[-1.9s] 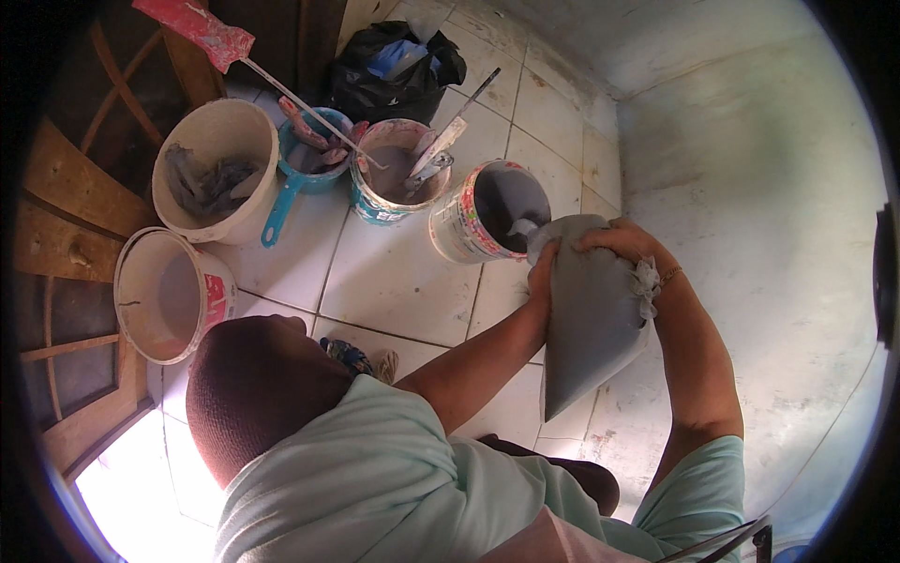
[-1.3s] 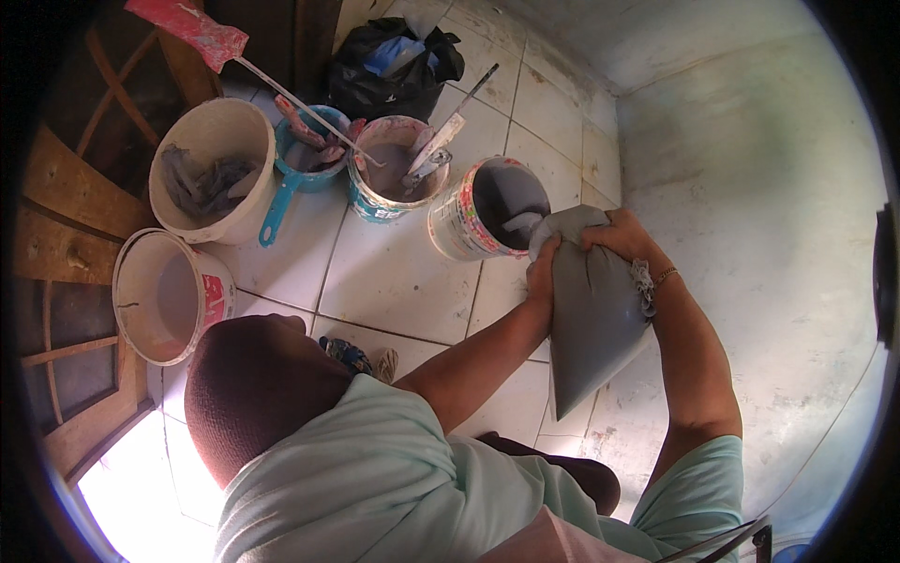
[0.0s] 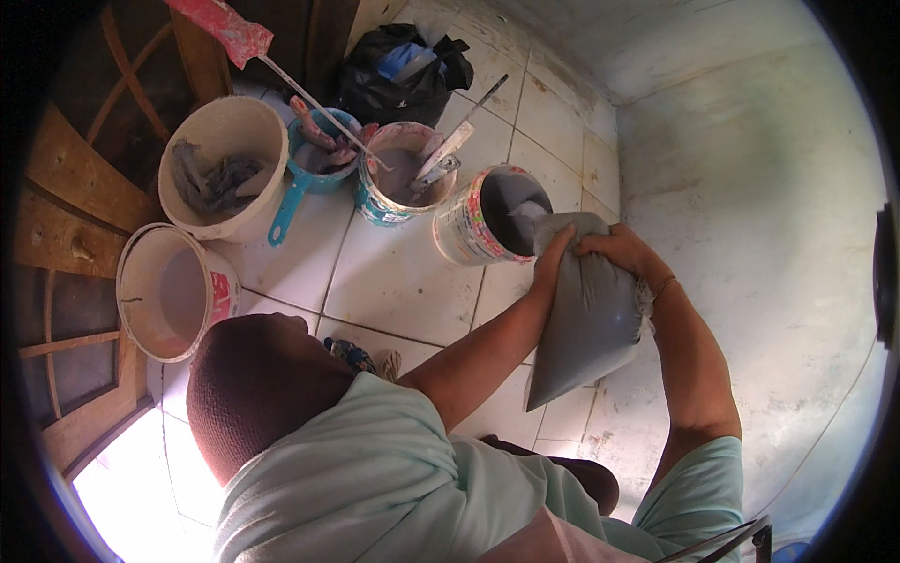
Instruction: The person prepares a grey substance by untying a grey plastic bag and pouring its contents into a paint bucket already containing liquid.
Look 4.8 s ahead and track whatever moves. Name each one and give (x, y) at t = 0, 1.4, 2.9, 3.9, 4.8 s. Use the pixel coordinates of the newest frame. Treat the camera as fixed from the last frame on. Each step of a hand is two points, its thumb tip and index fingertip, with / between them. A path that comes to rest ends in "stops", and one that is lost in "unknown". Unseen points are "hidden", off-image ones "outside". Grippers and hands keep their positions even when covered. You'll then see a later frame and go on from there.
left hand: (563, 227)/(588, 231) (554, 231)/(569, 237) (575, 241)/(585, 251) (565, 238)/(575, 242) (572, 245)/(579, 248)
right hand: (582, 250)/(592, 251) (569, 268)/(580, 254) (580, 266)/(596, 262) (568, 267)/(583, 262) (571, 267)/(587, 269)

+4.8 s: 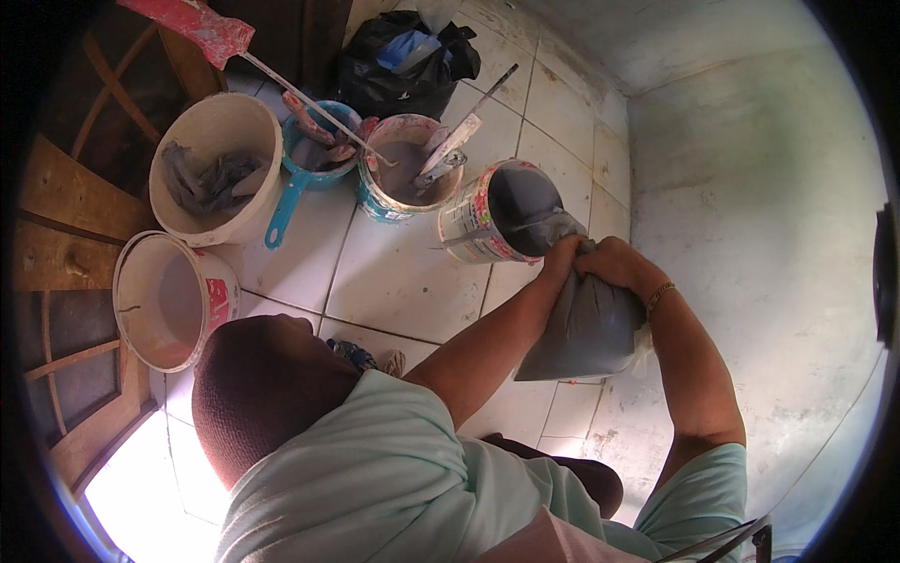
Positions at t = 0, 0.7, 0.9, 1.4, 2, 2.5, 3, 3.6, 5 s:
grey plastic bag of paste: (586, 318) (583, 311) (586, 313) (584, 321) (583, 321) (576, 319) (569, 312) (572, 315) (562, 314)
left hand: (582, 244)/(590, 246) (587, 233)/(593, 240) (594, 241)/(604, 243) (601, 252)/(614, 256) (589, 251)/(597, 252) (580, 254)/(592, 258) (577, 243)/(585, 248) (583, 258)/(593, 265) (589, 267)/(596, 266)
right hand: (581, 269)/(598, 270) (604, 264)/(599, 270) (633, 262)/(622, 272) (614, 252)/(596, 254) (600, 247)/(584, 249) (586, 246)/(580, 249) (569, 238)/(570, 243) (597, 239)/(576, 236) (574, 245)/(569, 243)

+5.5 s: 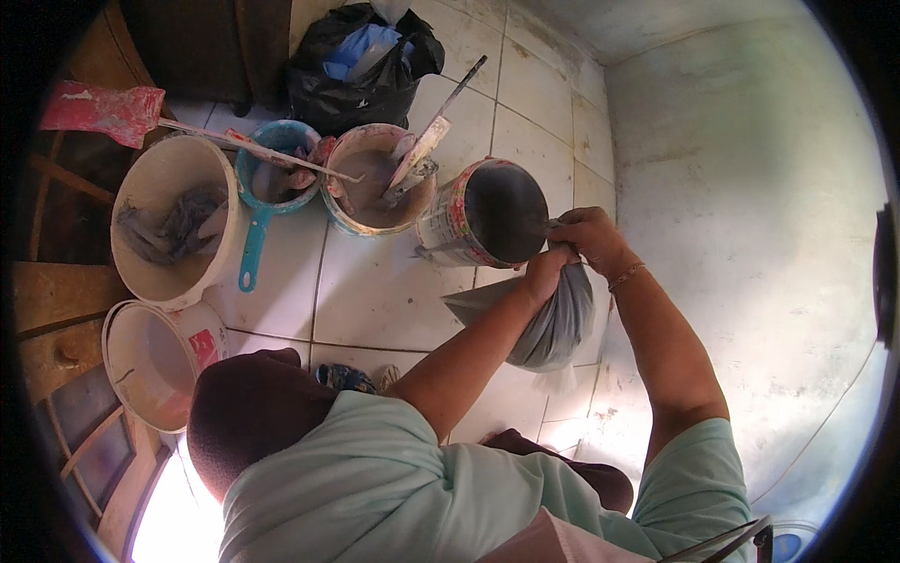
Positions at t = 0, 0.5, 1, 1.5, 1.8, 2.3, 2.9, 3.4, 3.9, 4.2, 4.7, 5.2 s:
grey plastic bag of paste: (551, 314) (544, 320) (543, 326) (552, 324) (548, 320) (535, 335) (477, 337) (410, 273) (119, 340) (75, 308) (37, 341) (44, 328)
left hand: (570, 252)/(578, 259) (568, 269)/(576, 278) (567, 284)/(571, 291) (576, 273)/(582, 279) (572, 272)/(577, 276) (565, 295)/(565, 296) (486, 287)/(491, 277) outside unknown
right hand: (553, 235)/(553, 236) (550, 230)/(554, 221) (560, 237)/(548, 219) (569, 259)/(544, 223) (560, 246)/(546, 219) (553, 214)/(546, 194) (513, 208)/(510, 216) (523, 240)/(530, 218) (566, 255)/(573, 230) (499, 275)/(503, 249) (190, 279)/(180, 240) (234, 302)/(224, 270)

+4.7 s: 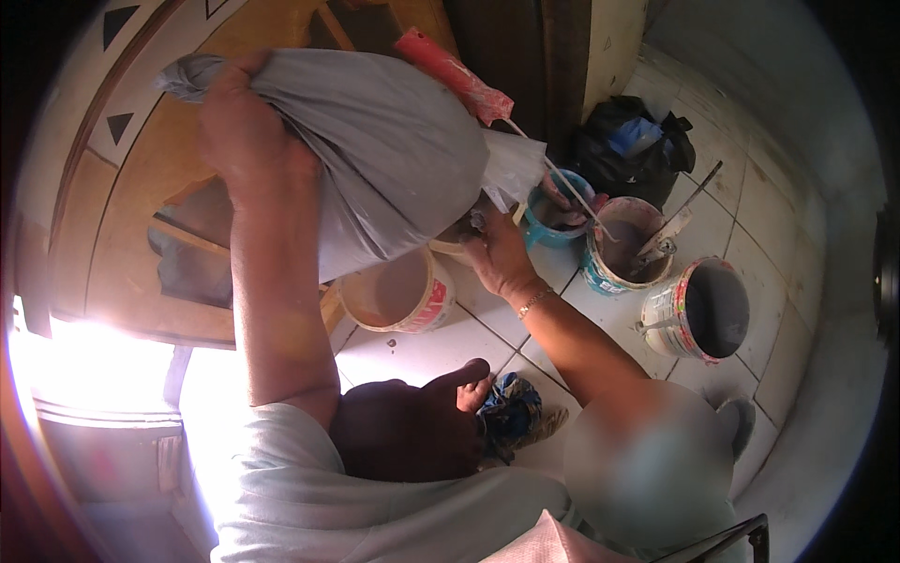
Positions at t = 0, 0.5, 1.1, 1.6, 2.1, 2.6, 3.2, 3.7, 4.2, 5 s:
grey plastic bag of paste: (382, 152) (376, 160) (441, 164) (526, 192) (477, 222) (484, 244) stops
left hand: (251, 60)/(265, 48) (261, 69)/(277, 58) (354, 61)/(365, 54) (473, 90)/(486, 86) (424, 162)/(426, 156) (472, 212)/(468, 206) (484, 255)/(442, 213) (497, 298)/(508, 281) (566, 325)/(557, 318) (681, 291)/(665, 296)
right hand: (467, 234)/(473, 207) (489, 270)/(494, 245) (626, 241)/(608, 237) (678, 195)/(644, 177) (570, 160)/(561, 163) (547, 244)/(551, 236) (625, 303)/(621, 294) (713, 371)/(730, 341) (687, 360)/(704, 327) (690, 374)/(703, 342)

